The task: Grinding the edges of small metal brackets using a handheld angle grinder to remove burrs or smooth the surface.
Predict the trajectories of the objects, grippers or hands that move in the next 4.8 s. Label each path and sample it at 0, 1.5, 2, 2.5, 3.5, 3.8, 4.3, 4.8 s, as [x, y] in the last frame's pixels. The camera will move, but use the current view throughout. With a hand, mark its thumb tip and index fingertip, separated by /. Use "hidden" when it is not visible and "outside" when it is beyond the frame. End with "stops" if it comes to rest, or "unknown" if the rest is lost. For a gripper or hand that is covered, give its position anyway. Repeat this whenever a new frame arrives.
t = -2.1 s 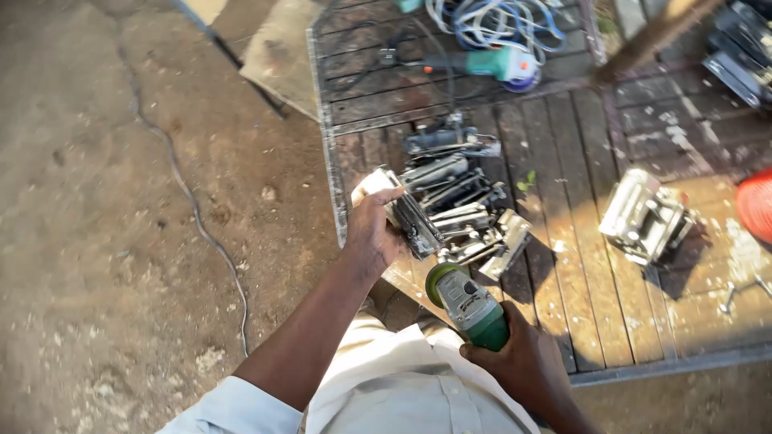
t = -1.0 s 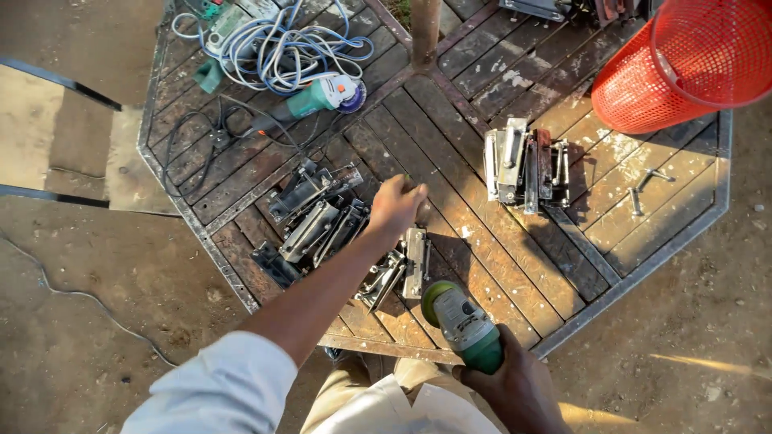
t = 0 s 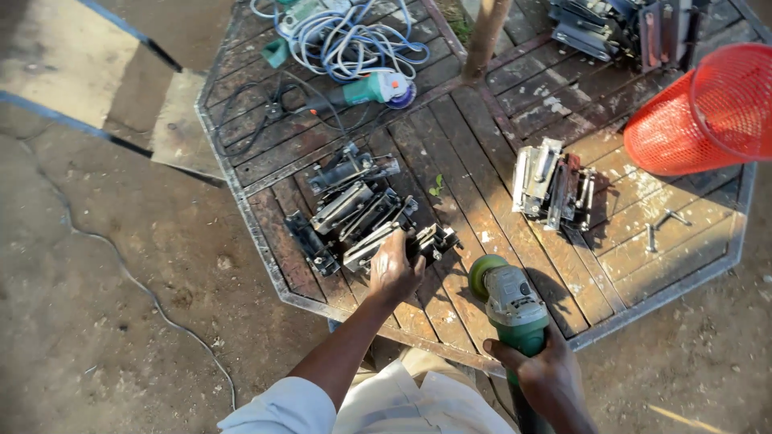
green angle grinder with yellow disc: [515, 309] [403, 330] [414, 335] [416, 309] [414, 283] [401, 295] [391, 302] [401, 304]
dark grey metal bracket: [425, 245] [273, 284] [291, 264] [336, 268] [362, 273] [344, 276] [348, 272] [346, 278]
left hand: [421, 255]/[415, 235] [239, 244]/[288, 260] [292, 267]/[294, 243] [335, 274]/[339, 247] [367, 292]/[367, 280] [333, 257]/[331, 285] [312, 249]/[344, 238] [324, 256]/[354, 248]
right hand: [486, 345]/[512, 328] [371, 369]/[409, 348] [379, 372]/[414, 353] [392, 353]/[430, 335] [402, 323]/[435, 305] [391, 338]/[424, 301] [383, 350]/[421, 302] [391, 349]/[426, 316]

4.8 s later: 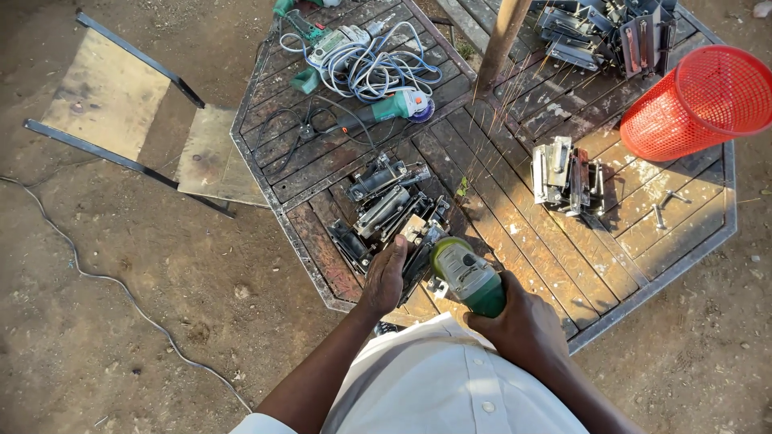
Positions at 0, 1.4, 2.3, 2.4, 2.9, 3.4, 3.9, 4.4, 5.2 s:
green angle grinder with yellow disc: [469, 278] [462, 281] [465, 286] [463, 284] [479, 278] [478, 277] [480, 277] [476, 282] [491, 279]
dark grey metal bracket: [417, 259] [426, 247] [410, 228] [409, 228] [407, 230] [410, 230] [413, 235] [411, 233] [392, 223]
left hand: [398, 239]/[412, 238] [397, 222]/[406, 225] [422, 223]/[411, 229] [418, 221]/[409, 229] [407, 221]/[379, 233] [411, 224]/[403, 235] [417, 231]/[406, 235] [414, 230]/[403, 240] [369, 209]/[389, 196]
right hand: [468, 318]/[493, 288] [466, 324]/[492, 292] [470, 328]/[492, 299] [467, 326]/[491, 295] [475, 318]/[500, 300] [474, 318]/[502, 303] [476, 319]/[508, 296] [470, 323]/[505, 301] [481, 323]/[508, 305]

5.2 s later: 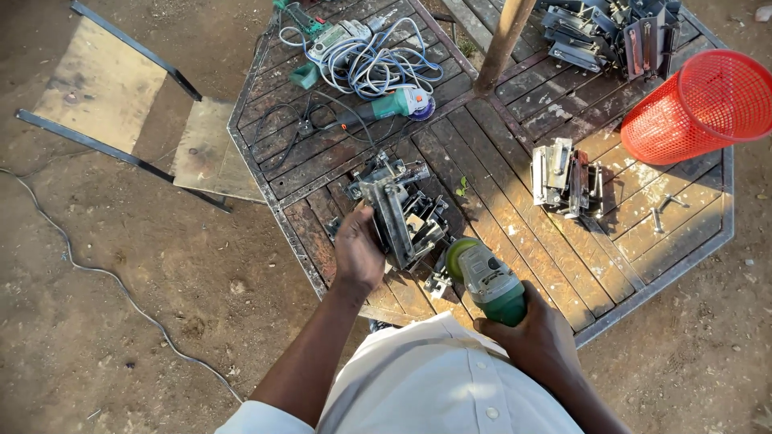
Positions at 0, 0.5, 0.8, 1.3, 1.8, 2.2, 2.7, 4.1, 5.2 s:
green angle grinder with yellow disc: [489, 282] [479, 268] [481, 268] [490, 252] [486, 262] [492, 261] [480, 271] [501, 228] [476, 289]
dark grey metal bracket: [391, 223] [418, 238] [427, 250] [424, 268] [424, 260] [426, 246] [436, 228] [434, 257] [431, 234]
left hand: [368, 209]/[388, 196] [394, 202]/[416, 214] [409, 214]/[421, 222] [424, 231]/[443, 245] [418, 226]/[441, 234] [407, 218]/[428, 223] [420, 218]/[420, 221] [428, 223]/[439, 231] [421, 201]/[430, 204]
right hand: [478, 326]/[506, 308] [468, 312]/[497, 293] [469, 310]/[498, 293] [477, 291]/[507, 279] [475, 302]/[503, 286] [479, 303]/[506, 281] [469, 316]/[470, 291] [489, 273]/[519, 251] [482, 331]/[499, 295]

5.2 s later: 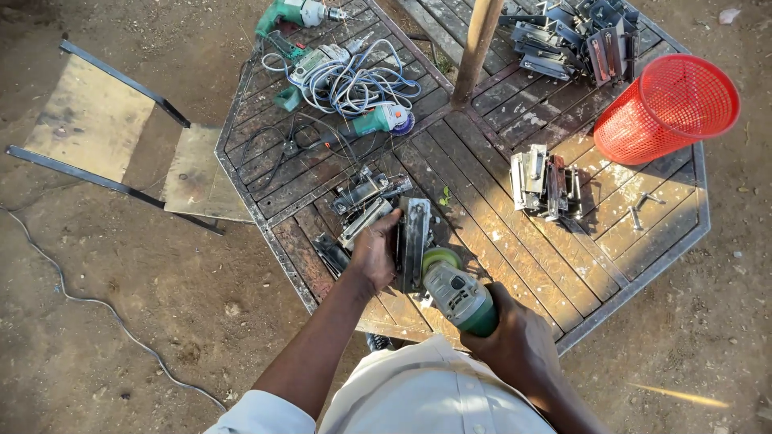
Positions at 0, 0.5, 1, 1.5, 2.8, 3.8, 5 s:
dark grey metal bracket: [413, 245] [402, 224] [399, 225] [389, 234] [406, 243] [410, 225] [406, 226]
left hand: [399, 214]/[411, 215] [369, 208]/[389, 202] [365, 215]/[372, 210] [355, 212]/[374, 207] [384, 215]/[397, 221] [379, 207]/[402, 192] [378, 206]/[395, 198]
right hand: [466, 337]/[481, 300] [453, 349]/[465, 320] [451, 351]/[456, 306] [467, 339]/[492, 314] [464, 326]/[487, 300] [453, 337]/[459, 306] [463, 336]/[467, 301]

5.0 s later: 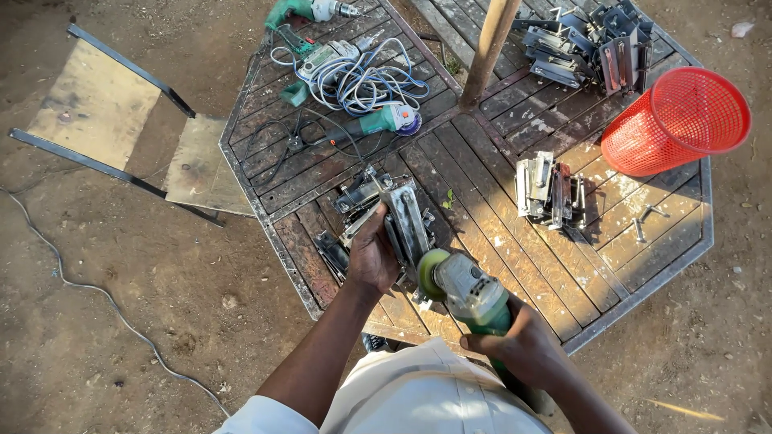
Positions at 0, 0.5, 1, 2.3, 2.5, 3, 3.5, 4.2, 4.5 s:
green angle grinder with yellow disc: [472, 297] [462, 293] [475, 251] [482, 266] [478, 270] [496, 264] [499, 266] [513, 280] [515, 279]
dark grey metal bracket: [409, 229] [403, 231] [417, 253] [425, 269] [423, 272] [432, 271] [434, 273] [428, 271] [426, 268]
left hand: [382, 208]/[399, 200] [384, 211]/[395, 201] [418, 260]/[414, 243] [427, 274]/[429, 260] [426, 278]/[425, 263] [433, 278]/[433, 263] [433, 281]/[431, 268] [418, 277]/[422, 268] [415, 256]/[432, 242]
right hand: [462, 343]/[468, 307] [462, 338]/[468, 304] [466, 293]/[496, 271] [473, 305]/[503, 288] [472, 312]/[500, 290] [479, 305]/[512, 283] [484, 309]/[518, 290] [497, 314]/[502, 290] [503, 312]/[503, 290]

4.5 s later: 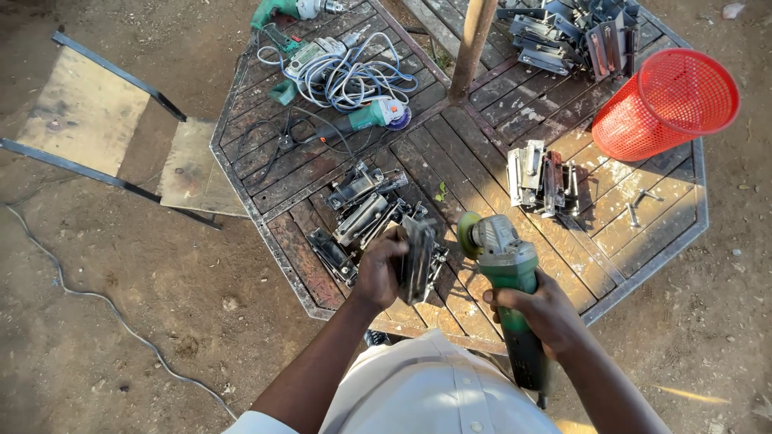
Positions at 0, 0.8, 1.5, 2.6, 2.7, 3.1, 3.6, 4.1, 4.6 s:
green angle grinder with yellow disc: [505, 265] [466, 291] [466, 287] [479, 278] [480, 276] [483, 275] [476, 281] [484, 268] [481, 291]
dark grey metal bracket: [416, 258] [398, 215] [392, 215] [412, 231] [421, 240] [425, 248] [435, 259] [438, 267] [430, 241]
left hand: [404, 246]/[422, 232] [381, 187]/[393, 188] [377, 181]/[375, 194] [369, 193]/[409, 203] [374, 198]/[419, 213] [372, 208]/[413, 231] [373, 215]/[424, 242] [387, 223]/[430, 252] [387, 214]/[422, 230]
right hand: [494, 299]/[495, 278] [470, 334]/[485, 304] [466, 327]/[486, 304] [476, 318]/[503, 300] [475, 314]/[500, 297] [477, 315]/[506, 300] [472, 321]/[494, 297] [477, 311]/[503, 291] [475, 336]/[493, 309]

